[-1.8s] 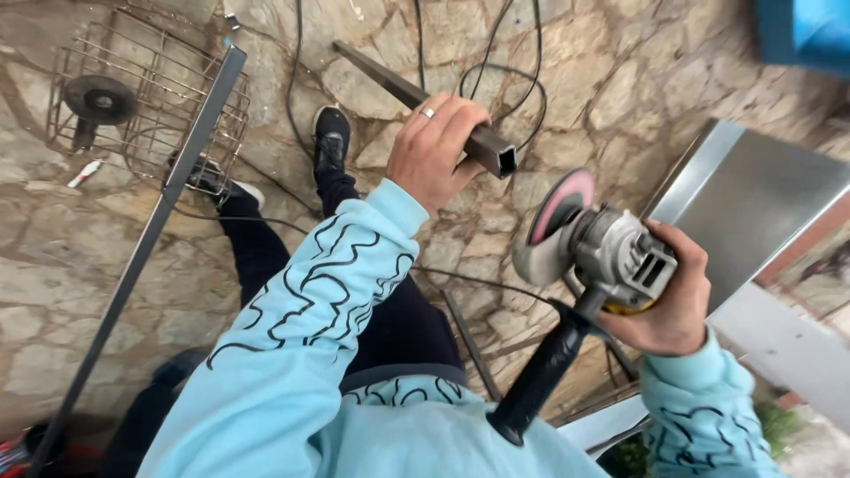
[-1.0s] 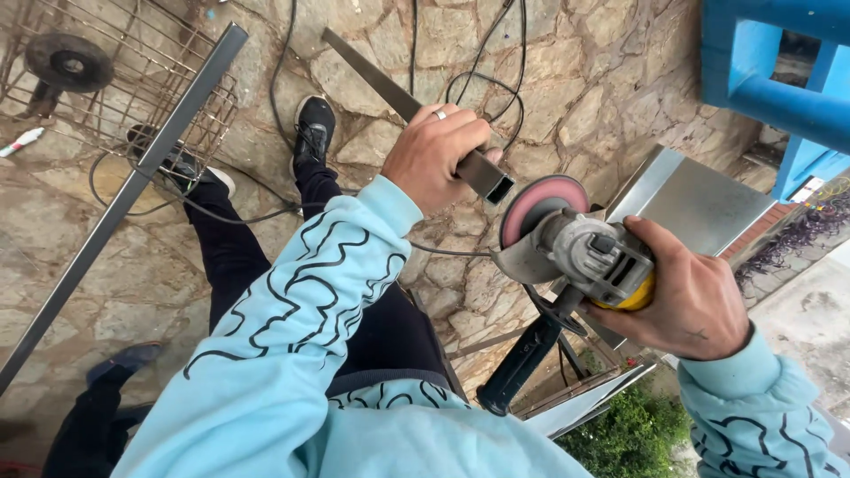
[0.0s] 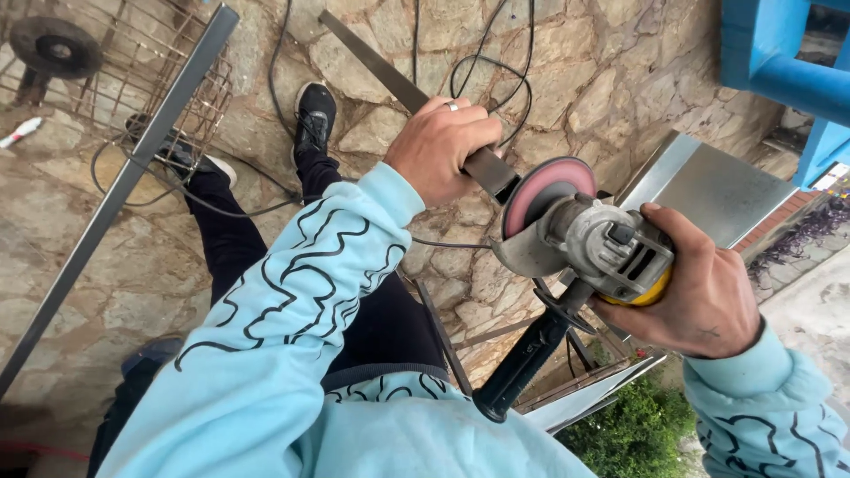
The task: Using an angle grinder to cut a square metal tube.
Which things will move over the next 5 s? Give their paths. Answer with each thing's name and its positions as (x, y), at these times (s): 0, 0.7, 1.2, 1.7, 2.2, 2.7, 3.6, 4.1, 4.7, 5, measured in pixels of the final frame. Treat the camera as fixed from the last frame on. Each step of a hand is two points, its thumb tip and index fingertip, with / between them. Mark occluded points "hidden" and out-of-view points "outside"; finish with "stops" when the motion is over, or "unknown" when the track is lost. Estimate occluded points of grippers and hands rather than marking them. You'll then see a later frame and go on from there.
yellow angle grinder: (604, 250) (611, 243) (619, 240) (623, 252) (632, 256) (595, 241) (597, 262) (580, 244) (573, 263) (589, 234)
dark square metal tube: (425, 109) (440, 96) (442, 97) (445, 101) (436, 109) (433, 100) stops
left hand: (496, 161)/(481, 151) (486, 159)/(492, 120) (487, 157)/(494, 118) (488, 157)/(495, 121) (491, 154)/(507, 122) (511, 157)/(484, 136) (494, 137)/(471, 94) (478, 143)/(479, 97) (477, 146)/(481, 99) (475, 151)/(481, 102)
right hand: (599, 301)/(664, 205) (595, 297)/(671, 201) (606, 297)/(683, 198) (609, 311)/(681, 213) (620, 320)/(688, 217) (589, 306)/(663, 197) (588, 322)/(654, 223) (583, 292)/(642, 194) (588, 316)/(640, 212) (589, 288)/(659, 177)

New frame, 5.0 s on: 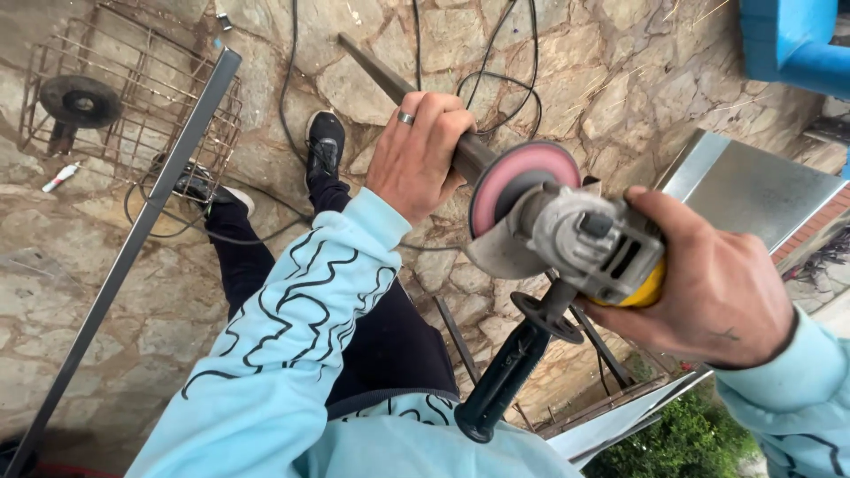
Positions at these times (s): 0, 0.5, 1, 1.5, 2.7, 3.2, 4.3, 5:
yellow angle grinder: (587, 242) (574, 256) (586, 278) (544, 285) (623, 251) (590, 259) (527, 264) (540, 249)
dark square metal tube: (425, 109) (424, 103) (422, 117) (420, 111) (425, 126) (426, 129) (431, 117) (438, 101)
left hand: (472, 160)/(472, 114) (474, 160)/(473, 111) (503, 159)/(453, 138) (504, 142)/(455, 127) (463, 168)/(467, 133) (454, 186)/(467, 134) (486, 159)/(458, 146) (455, 131)/(461, 104)
right hand: (591, 297)/(657, 183) (581, 308)/(621, 208) (589, 330)/(635, 235) (565, 335)/(598, 242) (621, 313)/(684, 203) (605, 320)/(596, 219) (535, 323)/(545, 225) (532, 312)/(550, 216)

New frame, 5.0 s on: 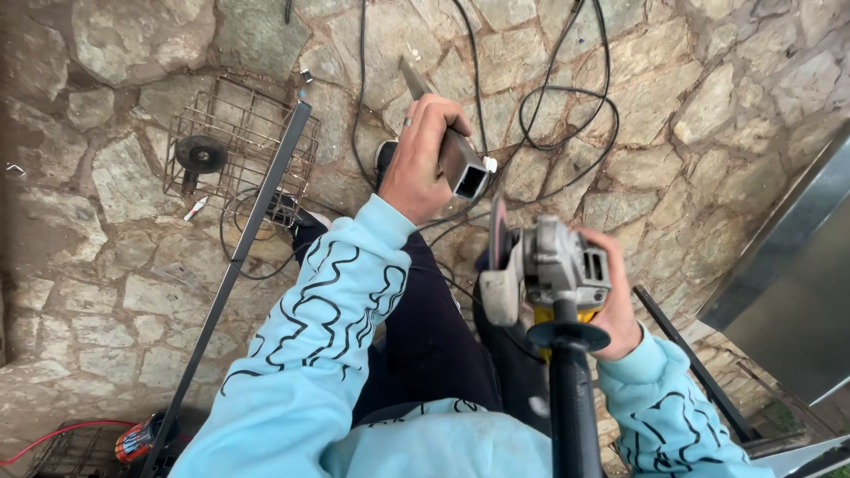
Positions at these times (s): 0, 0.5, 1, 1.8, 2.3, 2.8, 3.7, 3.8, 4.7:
yellow angle grinder: (555, 270) (530, 274) (545, 251) (528, 280) (528, 268) (629, 301) (595, 308) (584, 316) (587, 300)
dark square metal tube: (438, 125) (441, 128) (442, 129) (452, 123) (455, 126) (448, 132) (440, 132) stops
left hand: (461, 151)/(459, 127) (465, 145)/(454, 121) (449, 152)/(457, 129) (484, 149)/(473, 113) (493, 145)/(471, 118) (470, 149)/(466, 107) (475, 162)/(469, 117) (477, 163)/(470, 111) (465, 174)/(472, 126)
right hand: (539, 336)/(570, 234) (523, 337)/(550, 234) (540, 318)/(572, 205) (522, 331)/(553, 244) (502, 322)/(570, 235) (611, 348)/(697, 262) (632, 370)/(670, 249) (619, 398)/(641, 271) (635, 384)/(644, 251)

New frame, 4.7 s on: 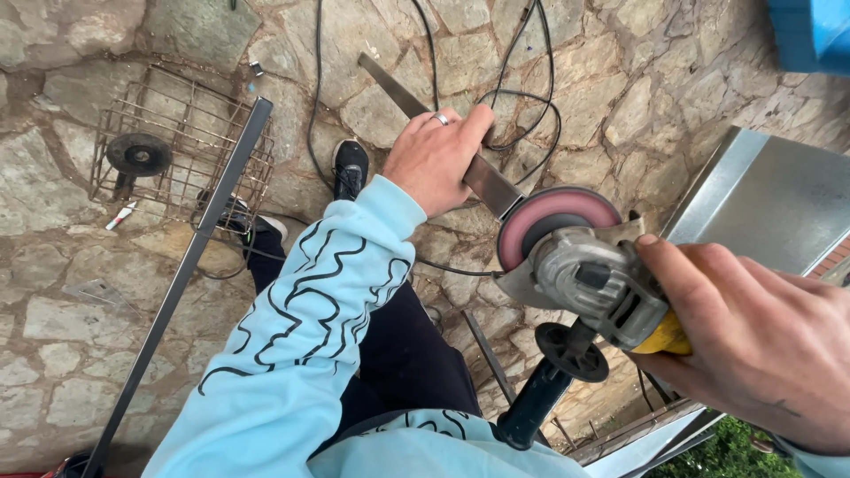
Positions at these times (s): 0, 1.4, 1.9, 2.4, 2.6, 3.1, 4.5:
yellow angle grinder: (600, 283) (640, 364) outside outside outside outside (540, 244)
dark square metal tube: (442, 138) hidden outside outside outside outside outside
right hand: (649, 355)/(651, 233) (612, 391)/(688, 327) outside unknown

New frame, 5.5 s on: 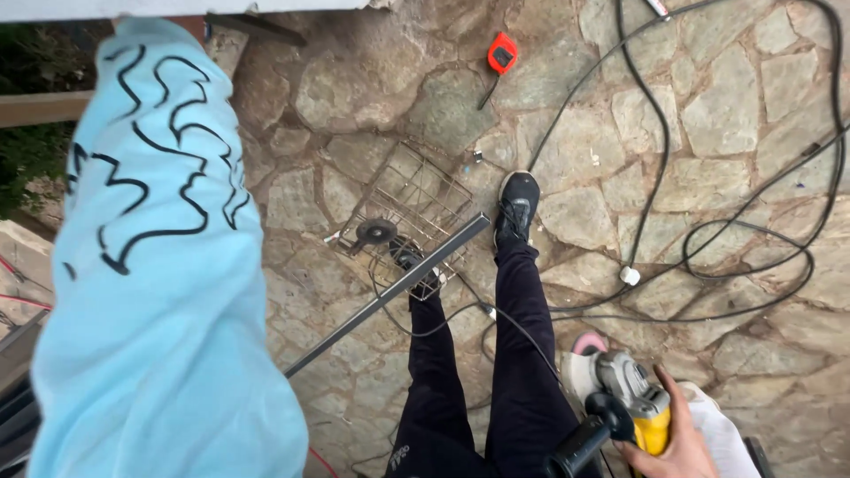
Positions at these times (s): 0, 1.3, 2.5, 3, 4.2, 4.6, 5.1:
yellow angle grinder: (632, 401) (609, 275) (545, 211) (540, 218) (531, 211) (579, 194) (536, 205)
long gray square metal tube: (348, 325) (348, 325) (348, 325) (396, 256) stops
left hand: (189, 29)/(178, 16) (580, 368)/(573, 302) (454, 221)/(448, 201) (455, 216)/(449, 209) (451, 218)/(445, 209) stops
right hand: (623, 443)/(662, 370) (624, 308)/(587, 262) (540, 232)/(550, 175) (536, 244)/(543, 186) (523, 237)/(534, 182) (559, 204)/(568, 156) (524, 226)/(534, 168)

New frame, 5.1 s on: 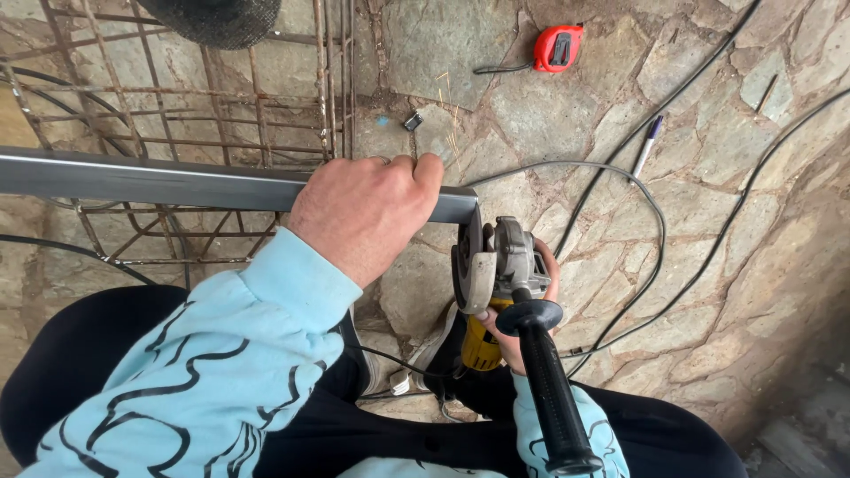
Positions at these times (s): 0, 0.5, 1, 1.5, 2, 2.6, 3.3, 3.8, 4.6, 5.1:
yellow angle grinder: (505, 276) (511, 270) (535, 289) (534, 288) (539, 283) (520, 290) (511, 289) (516, 278) (519, 274) (511, 283)
long gray square metal tube: (212, 186) (216, 188) (187, 239) (216, 248) (301, 220) (319, 240) (289, 252) (281, 244) (334, 230) (321, 229)
left hand: (408, 193)/(404, 182) (405, 198)/(404, 181) (414, 199)/(407, 188) (413, 195)/(416, 178) (425, 230)/(424, 181) (424, 237)/(422, 189) (420, 209)/(426, 190) (421, 214)/(426, 193) (433, 245)/(422, 197) (435, 243)/(422, 196)
right hand: (469, 290)/(535, 224) (478, 304)/(549, 235) (516, 319)/(608, 269) (510, 310)/(608, 274) (502, 311)/(580, 256) (491, 318)/(551, 252) (479, 296)/(533, 228) (483, 302)/(537, 234) (497, 304)/(544, 229) (489, 310)/(532, 241)

